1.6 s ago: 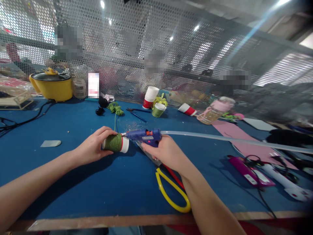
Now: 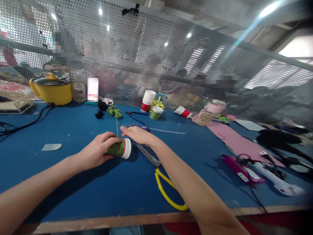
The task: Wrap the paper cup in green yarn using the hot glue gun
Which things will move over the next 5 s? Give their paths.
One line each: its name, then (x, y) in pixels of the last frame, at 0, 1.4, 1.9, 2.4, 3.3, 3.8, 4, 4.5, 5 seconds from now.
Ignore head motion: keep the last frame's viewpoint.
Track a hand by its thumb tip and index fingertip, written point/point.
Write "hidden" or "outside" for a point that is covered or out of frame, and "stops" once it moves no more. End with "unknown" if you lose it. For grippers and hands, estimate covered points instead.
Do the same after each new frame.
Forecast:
paper cup wrapped in green yarn: (119, 148) (121, 151) (120, 150) (119, 148) (121, 147) (122, 151) (125, 160) (124, 163) (124, 159)
left hand: (112, 153)/(121, 142) (115, 158)/(122, 142) (112, 157)/(122, 142) (118, 150)/(116, 140) (116, 154)/(118, 139) (115, 160)/(124, 140) (116, 167)/(130, 146) (118, 172)/(129, 151) (117, 168)/(127, 147)
right hand: (121, 128)/(124, 139) (123, 129)/(125, 133) (121, 133)/(123, 137) (121, 134)/(123, 137) (123, 130)/(125, 134) (121, 135)/(123, 137) (119, 137)/(121, 139) (116, 118)/(116, 116) (128, 83)/(126, 79)

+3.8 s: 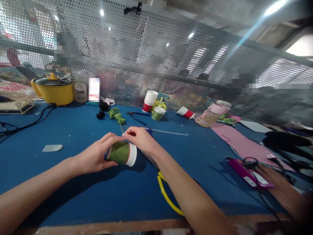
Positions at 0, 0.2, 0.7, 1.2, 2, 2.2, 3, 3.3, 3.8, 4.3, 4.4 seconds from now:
paper cup wrapped in green yarn: (123, 153) (126, 162) (125, 166) (125, 161) (122, 155) (121, 151) (116, 147) stops
blue hot glue gun: (148, 131) (148, 131) (148, 131) (148, 131) (143, 132) (142, 130) (146, 130) (144, 137) (144, 139) stops
left hand: (116, 162)/(125, 142) (117, 170)/(131, 148) (119, 174)/(130, 153) (118, 171)/(128, 149) (115, 161)/(124, 145) (114, 157)/(122, 142) (113, 155)/(117, 140) stops
right hand: (122, 136)/(124, 138) (120, 138)/(122, 140) (117, 119)/(117, 116) (129, 83)/(127, 79) (149, 139)/(149, 138) (147, 138)/(147, 137) (142, 140)/(140, 141) (139, 144)/(144, 150) (139, 146)/(147, 152) (140, 148)/(151, 155) (141, 149)/(151, 155)

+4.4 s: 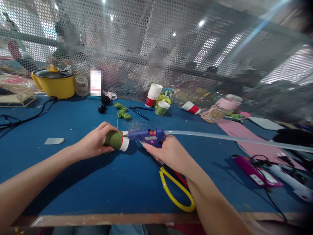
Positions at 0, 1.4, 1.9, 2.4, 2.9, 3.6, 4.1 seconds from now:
blue hot glue gun: (149, 136) (146, 133) (148, 136) (147, 140) (147, 135) (148, 122) (144, 123)
right hand: (143, 144)/(155, 150) (144, 140)/(152, 150) (146, 142)/(153, 153) (145, 146)/(153, 155) (145, 141)/(152, 150) (144, 129)/(148, 131) (145, 124)/(150, 130)

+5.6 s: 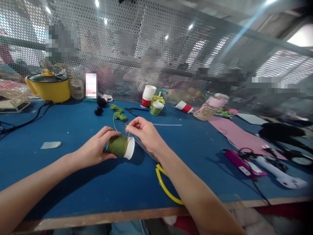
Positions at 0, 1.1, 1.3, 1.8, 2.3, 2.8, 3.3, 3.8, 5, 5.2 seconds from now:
paper cup wrapped in green yarn: (121, 146) (123, 145) (123, 145) (123, 145) (120, 144) (122, 148) (125, 157) (122, 148) (114, 139) (114, 140)
left hand: (116, 153)/(121, 135) (116, 152)/(122, 138) (116, 149)/(122, 138) (116, 151)/(123, 140) (121, 150)/(119, 136) (121, 157)/(121, 138) (120, 165)/(129, 143) (116, 156)/(122, 139) (109, 144)/(115, 134) (108, 143)/(115, 133)
right hand: (127, 127)/(129, 126) (126, 128)/(125, 126) (126, 128)/(125, 126) (125, 128)/(125, 126) (124, 129)/(122, 127) (124, 130)/(122, 129) (121, 132)/(120, 130) (147, 117)/(146, 120) (139, 132)/(139, 134) (138, 135)/(141, 139)

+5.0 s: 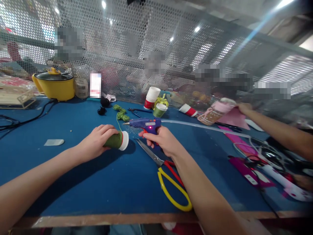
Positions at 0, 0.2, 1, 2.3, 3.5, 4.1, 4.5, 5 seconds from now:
blue hot glue gun: (146, 125) (145, 128) (145, 131) (145, 134) (144, 132) (143, 131) (147, 122) (141, 128)
right hand: (142, 134)/(142, 136) (141, 136)/(144, 141) (141, 138)/(148, 146) (142, 141)/(149, 147) (142, 139)/(149, 145) (140, 138)/(146, 143) (146, 127)/(148, 131) (142, 126)/(146, 132)

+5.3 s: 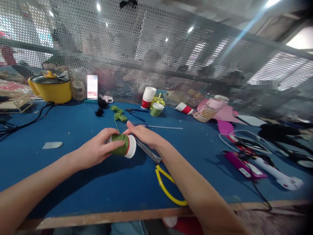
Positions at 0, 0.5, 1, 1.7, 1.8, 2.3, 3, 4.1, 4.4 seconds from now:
left hand: (110, 147)/(123, 143) (112, 146)/(123, 144) (113, 147)/(124, 144) (117, 158)/(123, 140) (117, 157)/(123, 141) (116, 154)/(124, 141) (117, 155)/(123, 140) (112, 154)/(121, 137) (112, 153)/(119, 137)
right hand: (126, 121)/(121, 139) (126, 128)/(127, 132) (124, 134)/(126, 137) (129, 129)/(128, 125) (128, 129)/(127, 126) (127, 131)/(126, 128) (126, 132)/(124, 129) (140, 119)/(141, 122) (145, 135)/(145, 134)

